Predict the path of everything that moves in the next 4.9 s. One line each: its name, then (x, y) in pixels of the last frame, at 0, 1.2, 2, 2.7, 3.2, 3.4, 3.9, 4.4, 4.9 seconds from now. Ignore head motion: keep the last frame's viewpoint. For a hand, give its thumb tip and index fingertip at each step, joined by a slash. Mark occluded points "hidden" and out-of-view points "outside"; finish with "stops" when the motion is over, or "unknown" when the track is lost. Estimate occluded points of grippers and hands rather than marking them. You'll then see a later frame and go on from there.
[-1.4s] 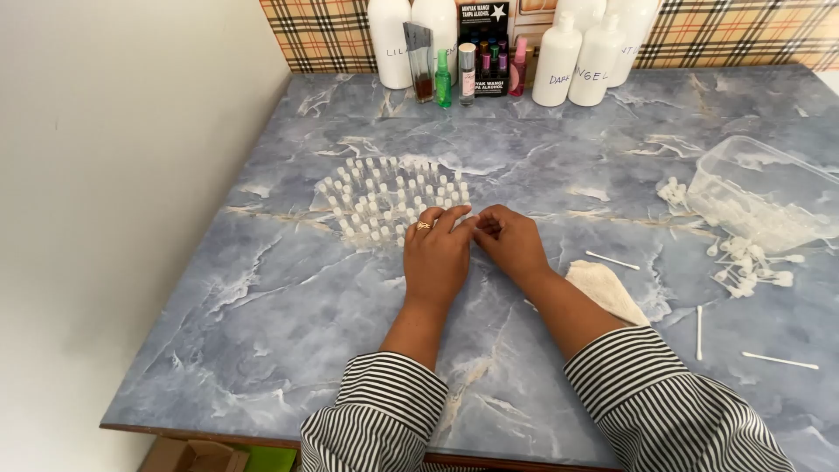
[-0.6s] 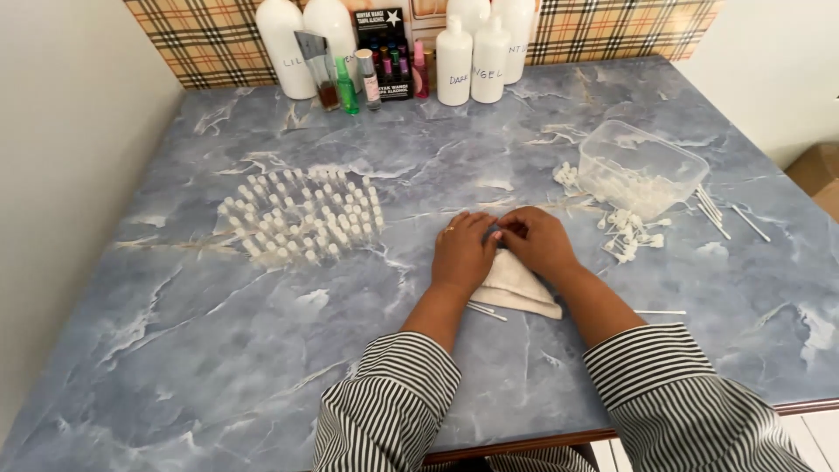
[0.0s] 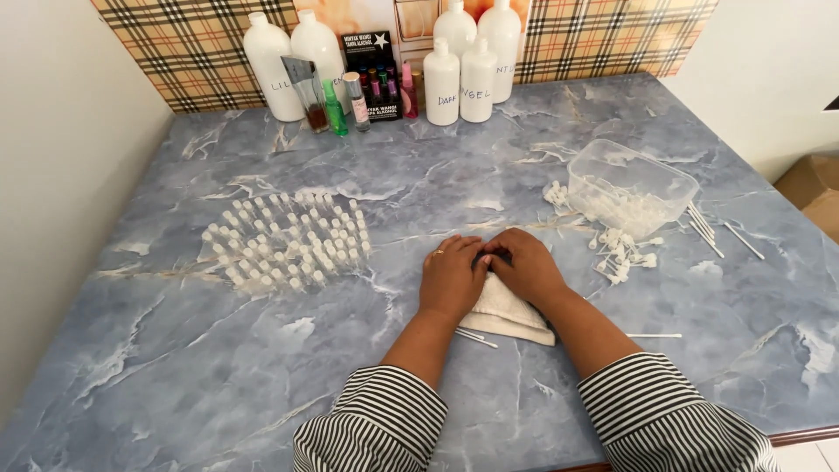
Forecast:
small clear vial: hidden hidden hidden hidden (617, 152) (601, 152) (514, 226) (493, 241) (484, 237)
left hand: (486, 259)/(486, 246) (602, 172)/(601, 170) (606, 176)/(605, 182) (613, 170)/(609, 182) (611, 157)/(618, 151) (590, 162)/(597, 147) (509, 237)/(514, 220) (485, 258)/(485, 242) (481, 250)/(480, 237)
right hand: (487, 258)/(487, 250) (624, 173)/(625, 170) (617, 198)/(621, 196) (625, 182)/(621, 180) (628, 160)/(621, 144) (616, 162)/(608, 141) (528, 233)/(514, 207) (503, 242)/(504, 218) (490, 245)/(490, 220)

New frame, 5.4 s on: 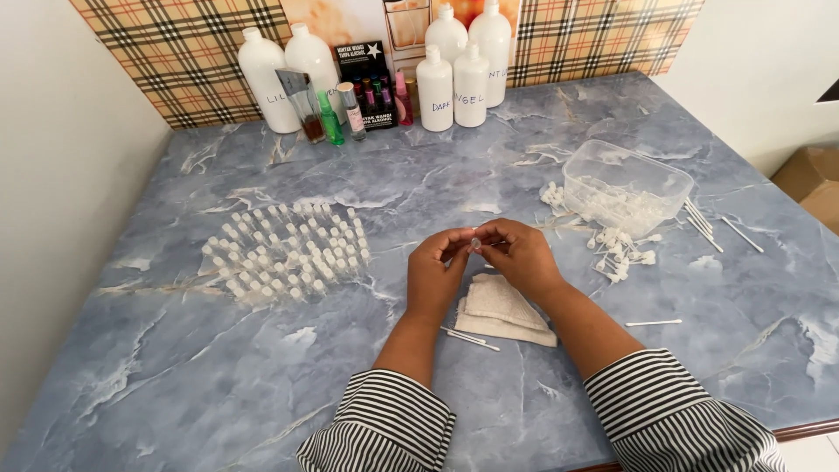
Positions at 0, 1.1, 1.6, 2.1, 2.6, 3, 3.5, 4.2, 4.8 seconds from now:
right hand: (478, 253)/(475, 237) (479, 249)/(474, 223) (477, 248)/(474, 234) (475, 244)/(472, 234) (477, 247)/(474, 235) (478, 248)/(475, 235) (485, 242)/(483, 233) (498, 255)/(495, 249) (486, 294)/(483, 284)

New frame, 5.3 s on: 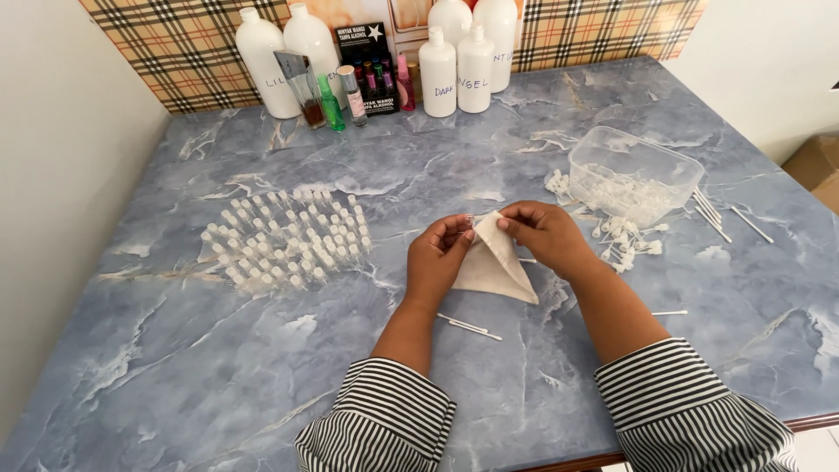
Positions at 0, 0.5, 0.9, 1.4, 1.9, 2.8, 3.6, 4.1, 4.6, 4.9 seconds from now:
right hand: (499, 223)/(495, 219) (492, 222)/(493, 212) (484, 223)/(484, 216) (486, 228)/(484, 221) (488, 219)/(488, 215) (485, 228)/(486, 223) (484, 227)/(484, 222) (490, 223)/(490, 218) (480, 227)/(482, 223) (482, 230)/(484, 225)

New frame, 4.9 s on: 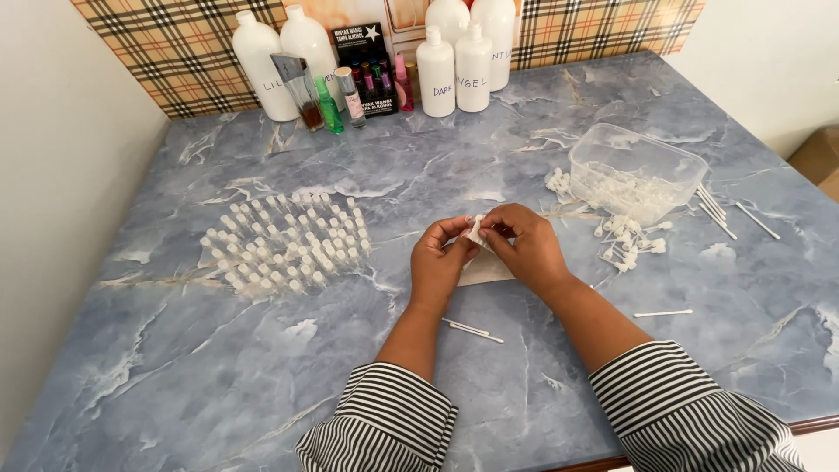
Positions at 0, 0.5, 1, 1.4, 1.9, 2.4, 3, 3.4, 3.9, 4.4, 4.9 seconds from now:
folded cream cloth: (482, 261) (486, 260) (485, 259) (483, 260) (486, 260) (485, 261) (491, 258) (489, 259) (483, 261) (484, 276) (497, 293)
right hand: (482, 231)/(484, 226) (486, 226)/(487, 222) (481, 228)/(482, 220) (479, 232)/(480, 219) (479, 231)/(479, 217) (481, 236)/(482, 223) (481, 220)/(483, 214) (478, 224)/(481, 213) (481, 232)/(480, 221) (483, 259)/(479, 248) (489, 251)/(482, 245)

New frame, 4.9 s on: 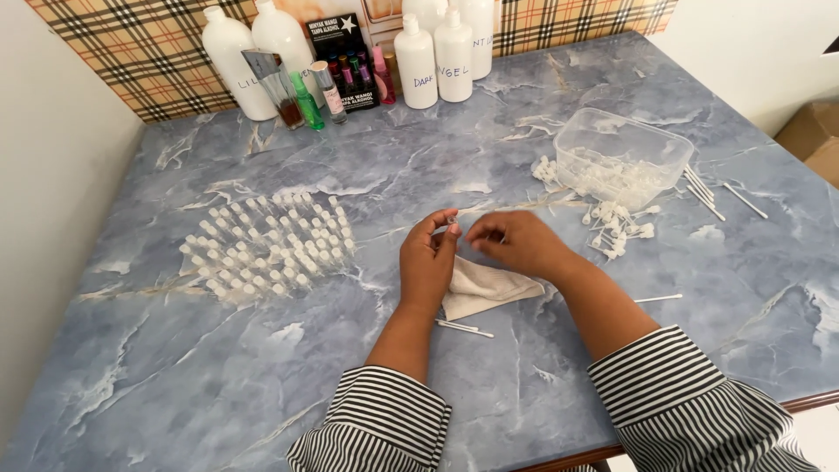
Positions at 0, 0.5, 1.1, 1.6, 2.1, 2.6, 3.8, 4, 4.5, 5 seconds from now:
folded cream cloth: (485, 287) (480, 292) (463, 283) stops
white cotton swab: (467, 329) (467, 329) (452, 323) (465, 275) (476, 232) (467, 224) stops
left hand: (454, 225)/(456, 212) (446, 221)/(448, 208) (463, 234)/(464, 218) (453, 231)/(456, 216) (466, 240)/(471, 224) (457, 235)/(455, 211) stops
right hand: (475, 245)/(468, 239) (473, 284)/(470, 259) (469, 327)/(472, 323) (485, 272)/(482, 271) (491, 231)/(494, 230) (485, 222)/(486, 218) (485, 228)/(486, 227) (488, 221)/(488, 224) (485, 227)/(484, 226) (487, 228)/(485, 228)

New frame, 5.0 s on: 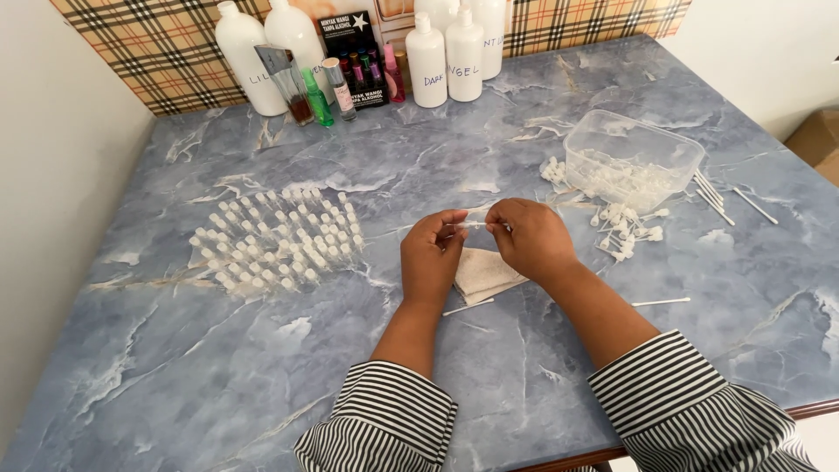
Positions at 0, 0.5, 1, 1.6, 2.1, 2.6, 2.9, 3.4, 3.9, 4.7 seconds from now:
white cotton swab: (476, 224) (477, 226) (477, 226) (478, 226) (479, 227) (479, 226) (479, 226) (489, 211) (478, 235) hidden
right hand: (495, 227)/(493, 227) (495, 226)/(495, 227) (494, 228)/(494, 228) (498, 227)/(498, 228) (498, 228)/(495, 228) (497, 228)/(493, 226) (498, 225)/(497, 226) (510, 217)/(507, 214) (485, 227)/(477, 216) (478, 225)/(478, 216)

